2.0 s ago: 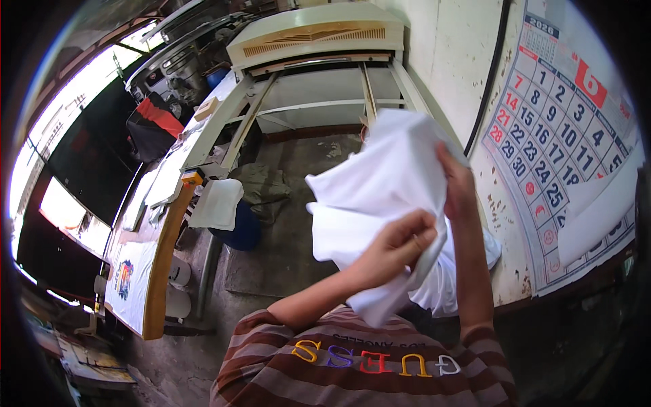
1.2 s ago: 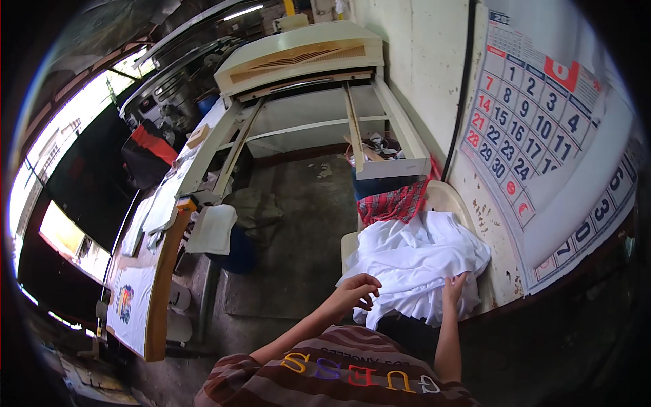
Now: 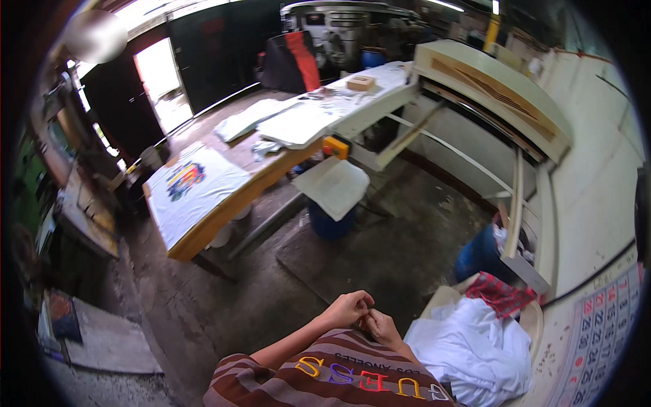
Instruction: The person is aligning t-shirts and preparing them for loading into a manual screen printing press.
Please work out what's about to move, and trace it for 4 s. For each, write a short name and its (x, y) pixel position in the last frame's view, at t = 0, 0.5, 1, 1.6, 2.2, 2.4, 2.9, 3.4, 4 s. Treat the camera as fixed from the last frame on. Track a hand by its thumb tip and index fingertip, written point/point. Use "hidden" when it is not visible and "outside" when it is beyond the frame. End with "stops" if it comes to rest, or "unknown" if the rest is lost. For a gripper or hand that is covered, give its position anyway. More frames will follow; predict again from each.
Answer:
left hand: (365, 310)/(370, 303) (336, 302)/(340, 294) (416, 258)/(419, 251) (480, 248)/(482, 246) (452, 217)/(455, 214) (412, 198)/(414, 195) (378, 176)/(380, 174) (418, 174)/(419, 175) (398, 154)/(396, 151)
right hand: (367, 315)/(364, 318) (340, 306)/(340, 308) (414, 264)/(411, 268) (471, 254)/(465, 258) (450, 224)/(446, 228) (412, 202)/(409, 207) (378, 180)/(381, 185) (424, 181)/(423, 183) (458, 151)/(457, 153)

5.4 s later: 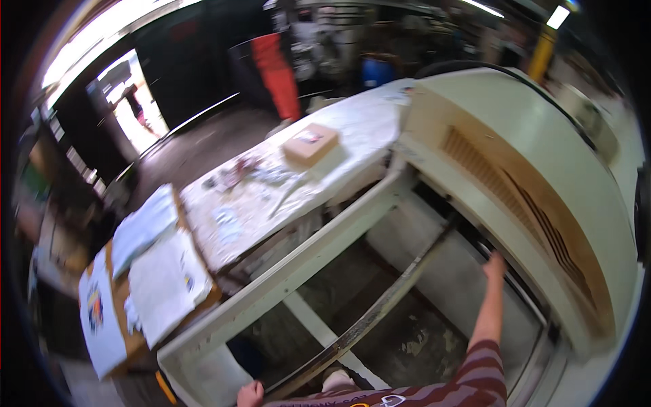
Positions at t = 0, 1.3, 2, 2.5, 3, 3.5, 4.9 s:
sliding heat press tray: (493, 244) (472, 244) (448, 332) outside outside outside outside
left hand: (262, 384)/(260, 384) (270, 375)/(270, 373) (221, 396)/(223, 394) (220, 398)/(222, 397) outside (193, 359)/(197, 356) (146, 361)/(149, 359)
right hand: (490, 265)/(497, 252) (464, 299)/(478, 296) (401, 369)/(418, 370) outside outside outside outside

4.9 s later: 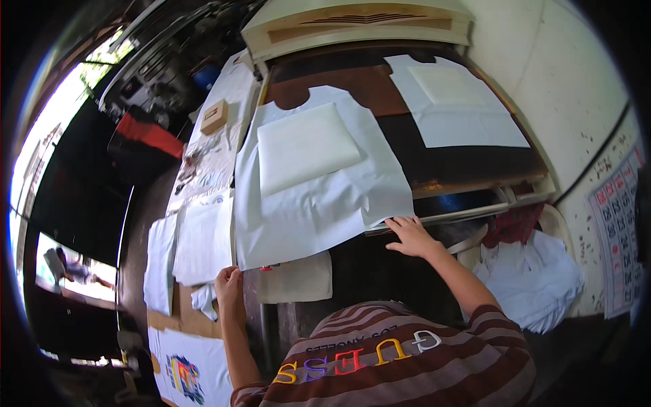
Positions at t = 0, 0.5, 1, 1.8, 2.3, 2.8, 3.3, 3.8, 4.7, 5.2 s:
white printed shirt panel: (453, 102) (450, 104) (446, 113) (433, 170) stops
white transfer paper sheet: (305, 148) (305, 148) (305, 148) (308, 154) (281, 229) (292, 243) (295, 249) (285, 253) (273, 263) (265, 299)
white transfer paper sheet: (448, 84) (448, 84) (448, 84) (448, 84) (435, 146) (432, 145) (433, 147) (433, 140) (262, 287) (251, 326)
left hand: (236, 267)/(238, 266) (261, 335)/(261, 332) (253, 304)/(253, 300) (270, 189)/(265, 189) (253, 291)/(254, 283) (270, 315)/(269, 307) (276, 323)/(274, 315) (279, 318)/(279, 310) (274, 301)/(277, 307) (262, 353)/(266, 355)
right hand: (391, 244)/(391, 223) (427, 145)/(435, 144) (427, 145)/(431, 145) (415, 192)/(424, 188) (421, 176)/(427, 174) (416, 186)/(420, 180) (418, 175)/(420, 173) (416, 179)/(417, 175) (295, 326)/(293, 320) (286, 310)/(278, 311)

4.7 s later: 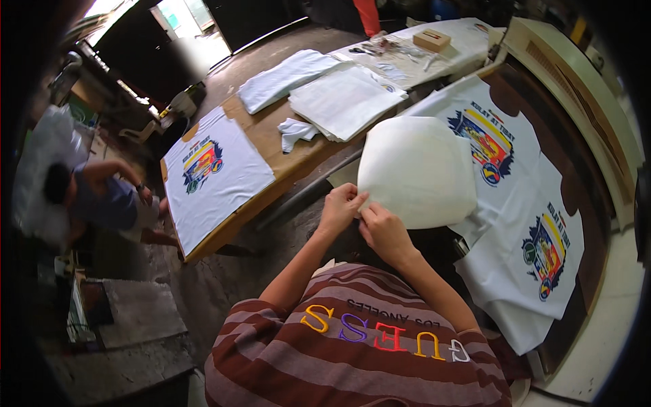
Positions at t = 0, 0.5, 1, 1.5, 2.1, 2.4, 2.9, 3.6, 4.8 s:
white printed shirt panel: (473, 142) (473, 142) (473, 142) (473, 142) (473, 142) (473, 142) (473, 142) (473, 142) (457, 161)
white printed shirt panel: (529, 259) (529, 259) (529, 259) (529, 259) (529, 259) (529, 259) (529, 259) (532, 268) (472, 156)
white transfer paper sheet: (417, 171) (385, 184) (293, 224) (347, 192) (367, 187) (367, 179) (377, 204) stops
white transfer paper sheet: (421, 175) (387, 187) (294, 225) (350, 198) (369, 193) (369, 185) hidden hidden hidden
left hand: (366, 193)/(359, 199) (309, 214)/(308, 219) (260, 263)/(277, 256) (319, 209)/(317, 204) (340, 198)/(335, 197) (341, 185)/(335, 189) (388, 242)/(389, 243) (452, 273)/(449, 275) (381, 148)/(380, 150)
right hand: (361, 226)/(366, 221) (371, 209)/(362, 202) (315, 248)/(309, 227) (387, 237)/(393, 227) (400, 233)/(404, 235) (403, 228)/(415, 226) (398, 292)/(399, 290) (522, 355)/(522, 351) (499, 275)/(495, 277)

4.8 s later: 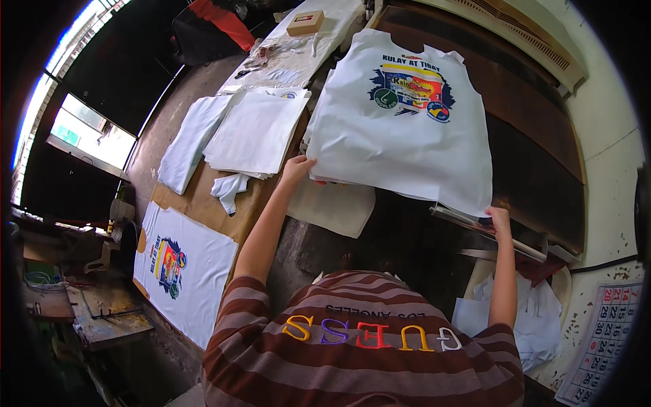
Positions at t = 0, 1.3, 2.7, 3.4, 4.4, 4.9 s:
white printed shirt panel: (392, 127) (341, 195) (89, 271) (169, 277) (190, 267) (190, 267)
white printed shirt panel: (405, 117) (339, 192) (88, 270) (165, 278) (190, 267) (190, 267)
left hand: (315, 159)/(315, 161) (206, 266)/(208, 262) (76, 353)/(76, 348) (198, 341)/(200, 341) (222, 346)/(228, 344) (284, 272)/(287, 273)
right hand: (488, 208)/(485, 211) (480, 153)/(476, 140) (76, 143)/(76, 137) (222, 224)/(222, 221) (267, 260)/(265, 257) (379, 308)/(378, 306)

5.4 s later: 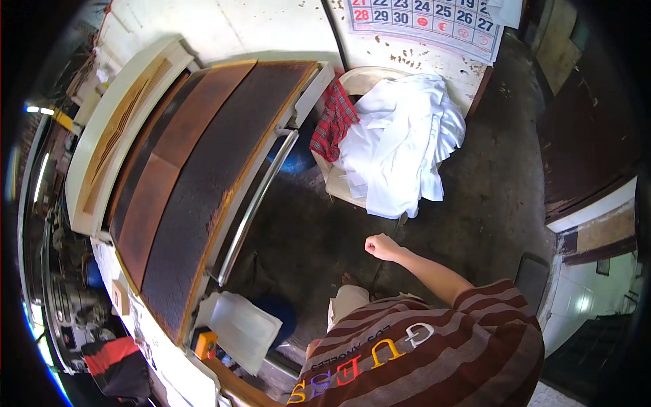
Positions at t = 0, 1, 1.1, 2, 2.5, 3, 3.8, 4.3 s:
plain white fabric panel: (402, 151) (395, 143) (401, 140) (431, 138) (429, 149) (406, 175) (314, 259) (221, 329)
plain white fabric panel: hidden hidden hidden hidden hidden hidden (438, 107) (213, 128)
left hand: (263, 340)/(266, 339) (370, 185)/(370, 177) (388, 160)/(389, 145) (418, 142)/(419, 147) (415, 138)/(419, 141) (379, 165)/(384, 157) (265, 304)/(251, 300) (174, 361)/(163, 353)
right hand: (369, 248)/(368, 249) (409, 137)/(415, 132) (403, 141)/(402, 135) (436, 120)/(436, 117) (428, 148)/(425, 143) (407, 137)/(403, 140) (459, 35)/(448, 35) (182, 144)/(172, 139)

